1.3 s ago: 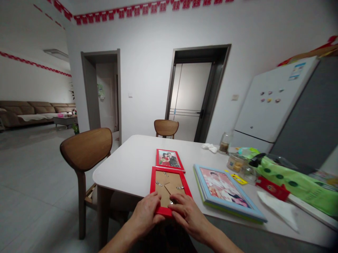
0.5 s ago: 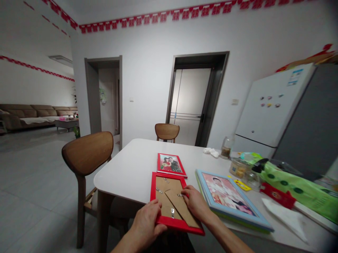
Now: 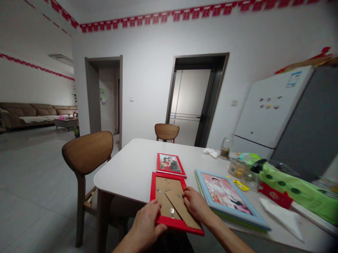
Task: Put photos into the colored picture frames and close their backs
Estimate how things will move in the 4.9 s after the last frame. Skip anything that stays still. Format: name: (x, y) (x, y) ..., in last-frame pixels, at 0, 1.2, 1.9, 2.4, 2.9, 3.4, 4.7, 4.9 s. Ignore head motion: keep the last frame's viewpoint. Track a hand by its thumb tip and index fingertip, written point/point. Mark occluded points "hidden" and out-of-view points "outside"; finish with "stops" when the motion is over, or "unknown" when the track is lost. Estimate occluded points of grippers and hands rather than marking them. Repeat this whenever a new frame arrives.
red picture frame with purple wedding photo: (174, 200) (170, 205) (174, 188) (229, 181) (231, 191) stops
red picture frame for red-dress couple photo: (170, 164) (170, 164) (170, 164) (170, 164) (170, 164) (171, 164) (163, 187) (166, 194)
brown backing board with stand: hidden hidden hidden hidden hidden hidden (164, 185) (166, 192)
left hand: (164, 230)/(162, 206) (163, 239)/(162, 212) (177, 209)/(180, 196) (216, 186)/(204, 171) (207, 200)/(198, 185) (163, 193)/(161, 181) (157, 201)/(147, 181) (154, 210)/(149, 190)
right hand: (185, 197)/(182, 200) (167, 180)/(168, 182) (192, 190)/(184, 189) (243, 186)/(238, 180) (244, 190)/(239, 185) (172, 179)/(169, 170) (171, 202)/(168, 190) (175, 206)/(169, 197)

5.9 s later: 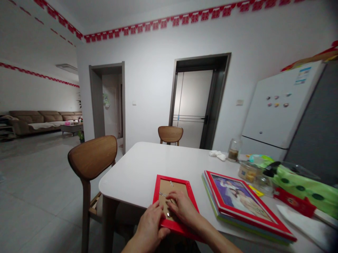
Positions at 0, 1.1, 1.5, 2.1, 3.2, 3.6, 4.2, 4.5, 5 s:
red picture frame for red-dress couple photo: (176, 202) (176, 204) (177, 204) (175, 197) (179, 199) (179, 198) (183, 194) (179, 200) (178, 201)
brown backing board with stand: (173, 195) (172, 204) (175, 203) (174, 195) (144, 190) (140, 190) (133, 190) stops
photo of couple in red dress and dark suit: hidden hidden hidden hidden (178, 196) (178, 195) (171, 185) (150, 190) (149, 195)
left hand: (166, 231)/(167, 215) (167, 234)/(164, 208) (166, 229)/(164, 207) (169, 221)/(168, 206) (139, 181)/(137, 180) (137, 189)/(136, 180) (177, 200)/(179, 182) (141, 190)/(140, 179) (139, 207)/(137, 194)
right hand: (169, 202)/(165, 200) (170, 187)/(166, 185) (188, 197)/(183, 198) (183, 206)/(180, 195) (190, 207)/(190, 200) (198, 204)/(197, 191) (192, 196)/(196, 182) (197, 206)/(195, 194) (198, 211)/(196, 202)

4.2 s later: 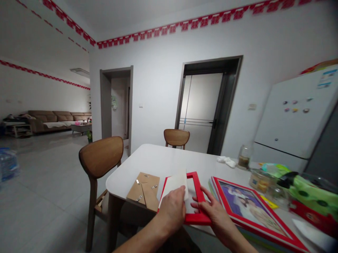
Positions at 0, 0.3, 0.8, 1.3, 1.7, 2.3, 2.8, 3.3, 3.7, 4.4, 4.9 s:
red picture frame for red-dress couple photo: (187, 197) (183, 204) (182, 204) (181, 205) (182, 204) (185, 213) (184, 208) (183, 207) (182, 207) (182, 205) (180, 203)
photo of couple in red dress and dark suit: (176, 187) (155, 190) (154, 196) (155, 195) (152, 185) (176, 193) (188, 202) (184, 200) (183, 200) (180, 199) (179, 200)
left hand: (181, 202)/(184, 184) (146, 190)/(145, 179) (143, 206)/(142, 194) (152, 213)/(159, 198) (149, 195)/(155, 186) (167, 196)/(164, 187) (172, 216)/(171, 200) (172, 223)/(170, 201) (172, 224)/(169, 201) (173, 225)/(174, 214) (172, 223)/(172, 218)
right hand: (197, 199)/(201, 187) (202, 211)/(200, 199) (203, 216)/(201, 207) (202, 215)/(199, 206) (202, 215)/(198, 206) (185, 193)/(180, 188) (197, 198)/(190, 189) (193, 196)/(186, 188) (192, 196)/(186, 188) (191, 194)/(188, 187) (191, 196)/(191, 188)

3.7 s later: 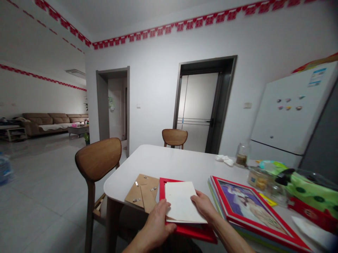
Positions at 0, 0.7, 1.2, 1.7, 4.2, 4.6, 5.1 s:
red picture frame for red-dress couple photo: (183, 209) (183, 207) (180, 205) stops
brown backing board with stand: (143, 192) (143, 192) (143, 192) (143, 192) (178, 203) stops
left hand: (172, 227)/(169, 204) (174, 228)/(174, 217) (173, 227)/(173, 222) (157, 230)/(160, 205) (182, 244)/(178, 224) (183, 244)/(180, 221) (181, 244)/(176, 219)
right hand: (192, 197)/(185, 189) (191, 195)/(187, 188) (191, 197)/(190, 189) (188, 213)/(186, 202) (195, 228)/(189, 218) (189, 220)/(184, 208) (188, 221)/(182, 208)

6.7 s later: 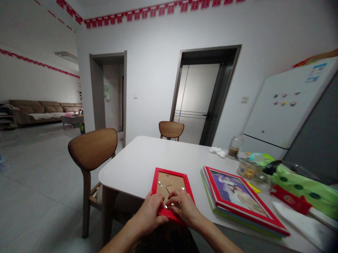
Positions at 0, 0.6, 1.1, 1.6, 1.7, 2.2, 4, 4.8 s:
red picture frame with purple wedding photo: (238, 194) (238, 194) (238, 194) (238, 194) (238, 194) (238, 194) (238, 194) (187, 175)
red picture frame for red-dress couple photo: (172, 192) (174, 193) (177, 196) (171, 197) (172, 197) (168, 195) (291, 191) (195, 158)
brown backing board with stand: (171, 187) (172, 190) (175, 195) (174, 196) (171, 195) (173, 188) hidden hidden
photo of couple in red dress and dark suit: hidden hidden hidden hidden hidden hidden (244, 186) (183, 161)
light blue picture frame: (233, 213) (233, 213) (233, 213) (233, 213) (233, 213) (233, 213) (233, 213) (185, 179)
green picture frame: (233, 218) (233, 218) (233, 218) (233, 218) (233, 218) (233, 218) (233, 218) (186, 182)
left hand: (169, 220)/(168, 204) (169, 221)/(168, 205) (169, 220)/(168, 202) (168, 222)/(167, 207) (169, 223)/(167, 208) (169, 223)/(169, 208) (230, 197)/(221, 183) unknown
right hand: (170, 206)/(166, 206) (181, 201)/(173, 198) (187, 193)/(183, 196) (184, 191)/(180, 191) (173, 188)/(169, 189) (161, 188)/(161, 194) (263, 194)/(261, 197) (196, 169)/(196, 168)

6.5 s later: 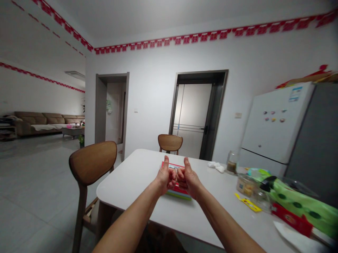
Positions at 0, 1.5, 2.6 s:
red picture frame for red-dress couple photo: (176, 181) (177, 221) (179, 227)
brown backing board with stand: hidden (176, 221) (179, 228)
left hand: (165, 156)/(174, 176) outside/(197, 247) (161, 220)/(158, 204)
right hand: (185, 158)/(183, 176) (193, 217)/(188, 208) (192, 214)/(189, 210)

